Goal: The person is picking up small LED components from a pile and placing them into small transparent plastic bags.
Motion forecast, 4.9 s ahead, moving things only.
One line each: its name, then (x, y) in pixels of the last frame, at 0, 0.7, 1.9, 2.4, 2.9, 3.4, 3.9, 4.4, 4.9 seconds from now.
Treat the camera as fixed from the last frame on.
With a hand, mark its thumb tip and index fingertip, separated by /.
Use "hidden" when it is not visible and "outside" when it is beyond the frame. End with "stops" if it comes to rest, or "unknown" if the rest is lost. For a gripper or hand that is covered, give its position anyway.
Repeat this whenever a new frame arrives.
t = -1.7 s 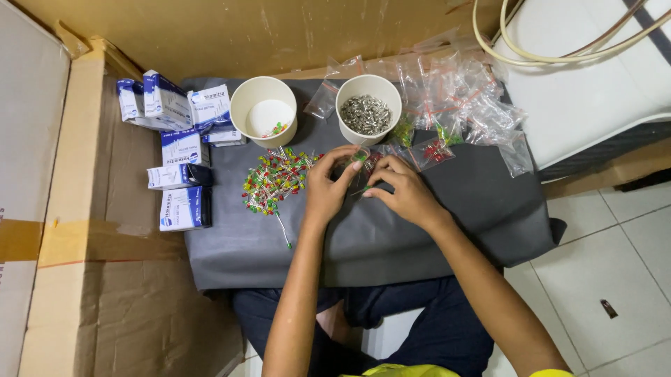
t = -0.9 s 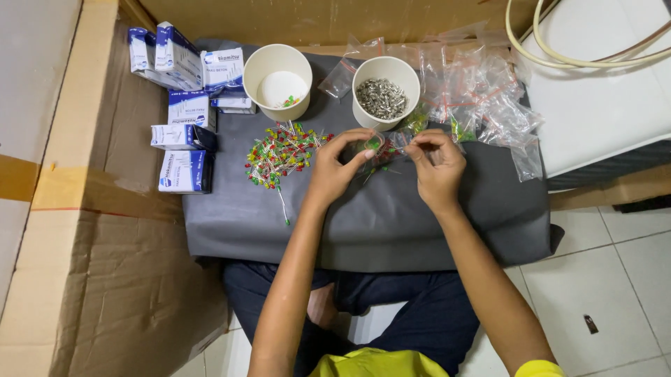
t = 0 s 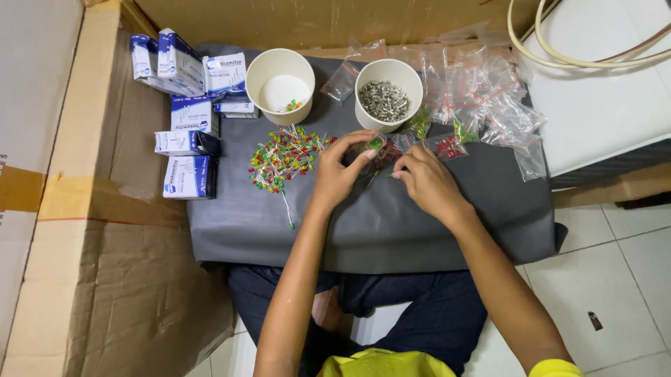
right hand: (398, 172)/(397, 172) (392, 141)/(387, 141) (380, 179)/(380, 177) (403, 154)/(402, 153) (396, 137)/(394, 137) (386, 132)/(387, 131) (394, 135)/(395, 133) (399, 136)/(395, 124) (384, 165)/(376, 159)

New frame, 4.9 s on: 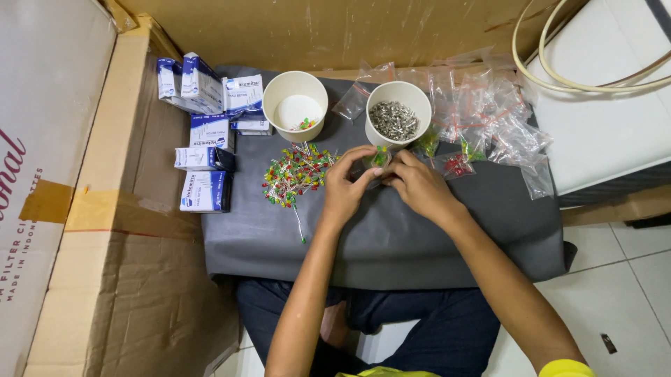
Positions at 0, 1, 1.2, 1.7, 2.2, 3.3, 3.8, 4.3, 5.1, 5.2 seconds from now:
small clear bag of green and yellow LEDs: (380, 160) (381, 159) (381, 160) (383, 162) (383, 166) (383, 168) (388, 169) (396, 162) (386, 173) (385, 174)
left hand: (381, 170)/(375, 154) (384, 171)/(378, 156) (384, 172)/(379, 156) (385, 174)/(380, 159) (387, 175)/(381, 159) (390, 182)/(387, 155) (383, 165)/(390, 153) (396, 171)/(401, 148) (389, 183)/(384, 167) (393, 185)/(390, 164)
right hand: (393, 182)/(385, 176) (406, 155)/(399, 153) (397, 159)/(390, 149) (396, 155)/(388, 149) (397, 157)/(391, 155) (393, 162)/(393, 161) (398, 169)/(399, 164) (400, 164)/(398, 158) (400, 178)/(397, 168) (399, 178)/(398, 172)

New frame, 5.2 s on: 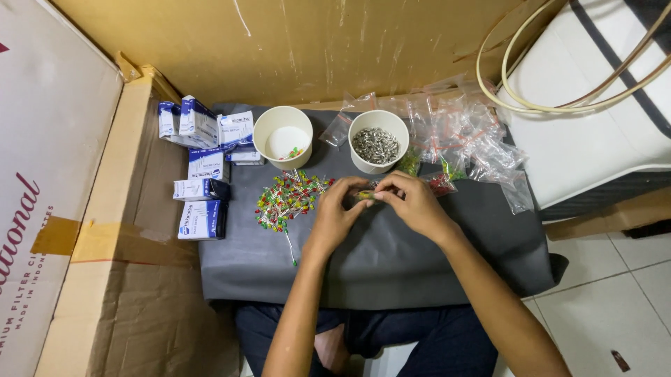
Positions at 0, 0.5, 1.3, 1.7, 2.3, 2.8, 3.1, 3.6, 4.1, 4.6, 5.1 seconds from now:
small clear bag of green and yellow LEDs: (365, 195) (374, 194) (371, 200) (372, 202) (374, 203) (375, 204) (374, 205) (385, 200) (434, 165) (446, 164) (446, 149)
left hand: (373, 204)/(368, 185) (367, 194)/(370, 190) (365, 193)/(367, 195) (369, 193)/(370, 186) (370, 201)/(375, 177) (367, 203)/(366, 170) (367, 202)/(369, 175) (382, 202)/(382, 175) (440, 169)/(439, 144) (458, 172)/(465, 162) (455, 159)/(464, 148)
right hand: (379, 197)/(377, 193) (380, 190)/(379, 188) (384, 197)/(383, 196) (385, 197)/(384, 195) (383, 200)/(380, 198) (388, 197)/(384, 196) (382, 199)/(379, 196) (395, 196)/(391, 194) (453, 167)/(462, 148) (460, 164)/(459, 158) (459, 157)/(459, 150)

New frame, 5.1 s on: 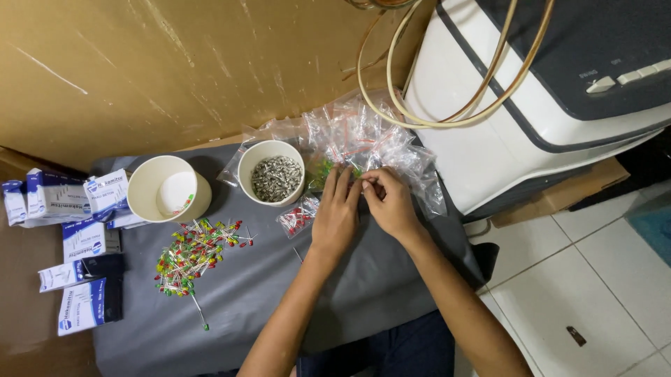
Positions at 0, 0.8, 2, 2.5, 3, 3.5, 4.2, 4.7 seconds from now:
small clear bag of green and yellow LEDs: (354, 175) (330, 163) stops
small clear bag of red LEDs: (297, 218) (297, 218) (357, 189) (343, 193) stops
left hand: (356, 191)/(363, 177) (351, 187)/(353, 174) (336, 193)/(341, 185) (266, 243)/(267, 231) (217, 279)/(212, 269) (243, 259)/(239, 252) (238, 242)/(235, 243) (248, 246)/(246, 245)
right hand: (365, 184)/(361, 178) (359, 188)/(355, 175) (359, 197)/(355, 181) (292, 233)/(282, 223) (259, 254)/(248, 235) (258, 250)/(253, 245) (261, 247)/(259, 241) (296, 233)/(292, 228)

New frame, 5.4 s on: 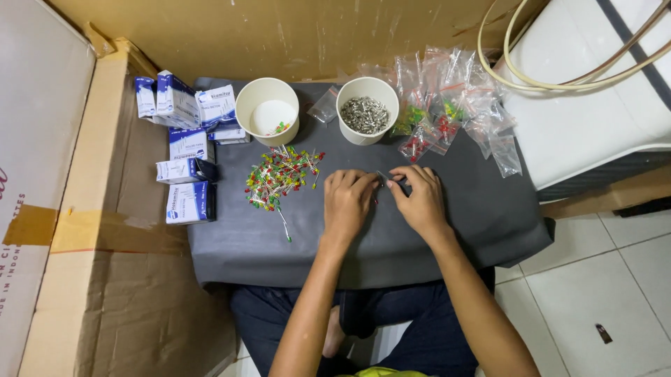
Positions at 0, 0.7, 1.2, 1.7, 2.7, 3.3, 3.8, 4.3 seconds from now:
small bunch of red LEDs: hidden hidden (320, 161) (335, 165) (387, 176) (382, 179) (380, 177) (378, 175)
left hand: (378, 184)/(377, 180) (318, 170)/(314, 158) (308, 167)/(304, 160) (307, 169)/(305, 161) (380, 179)/(380, 180) (365, 169)/(365, 168) (302, 158)/(309, 158) (275, 177)/(267, 165)
right hand: (390, 184)/(392, 175) (341, 170)/(329, 156) (321, 161)/(319, 159) (340, 165)/(338, 164) (397, 182)/(395, 177) (394, 172)/(392, 168) (362, 172)/(357, 165) (296, 176)/(285, 166)

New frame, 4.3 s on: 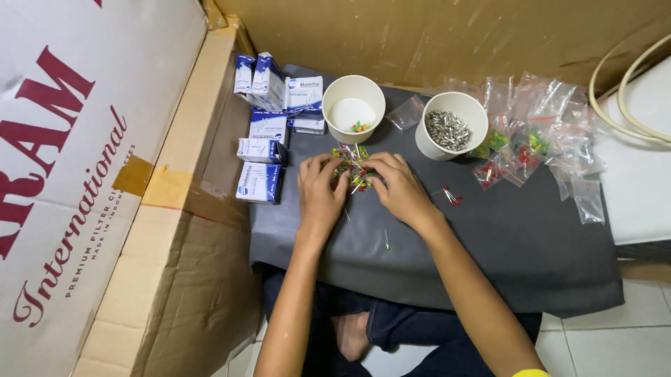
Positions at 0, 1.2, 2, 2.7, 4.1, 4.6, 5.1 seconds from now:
left hand: (348, 175)/(344, 162) (355, 174)/(352, 174) (344, 169)/(346, 165) (357, 176)/(353, 179) (388, 178)/(386, 175) (356, 181)/(353, 169) (353, 170)/(353, 164)
right hand: (370, 179)/(362, 167) (370, 168)/(367, 166) (370, 169)/(372, 166) (385, 171)/(383, 169) (434, 191)/(432, 182) (364, 179)/(358, 167) (366, 167)/(361, 162)

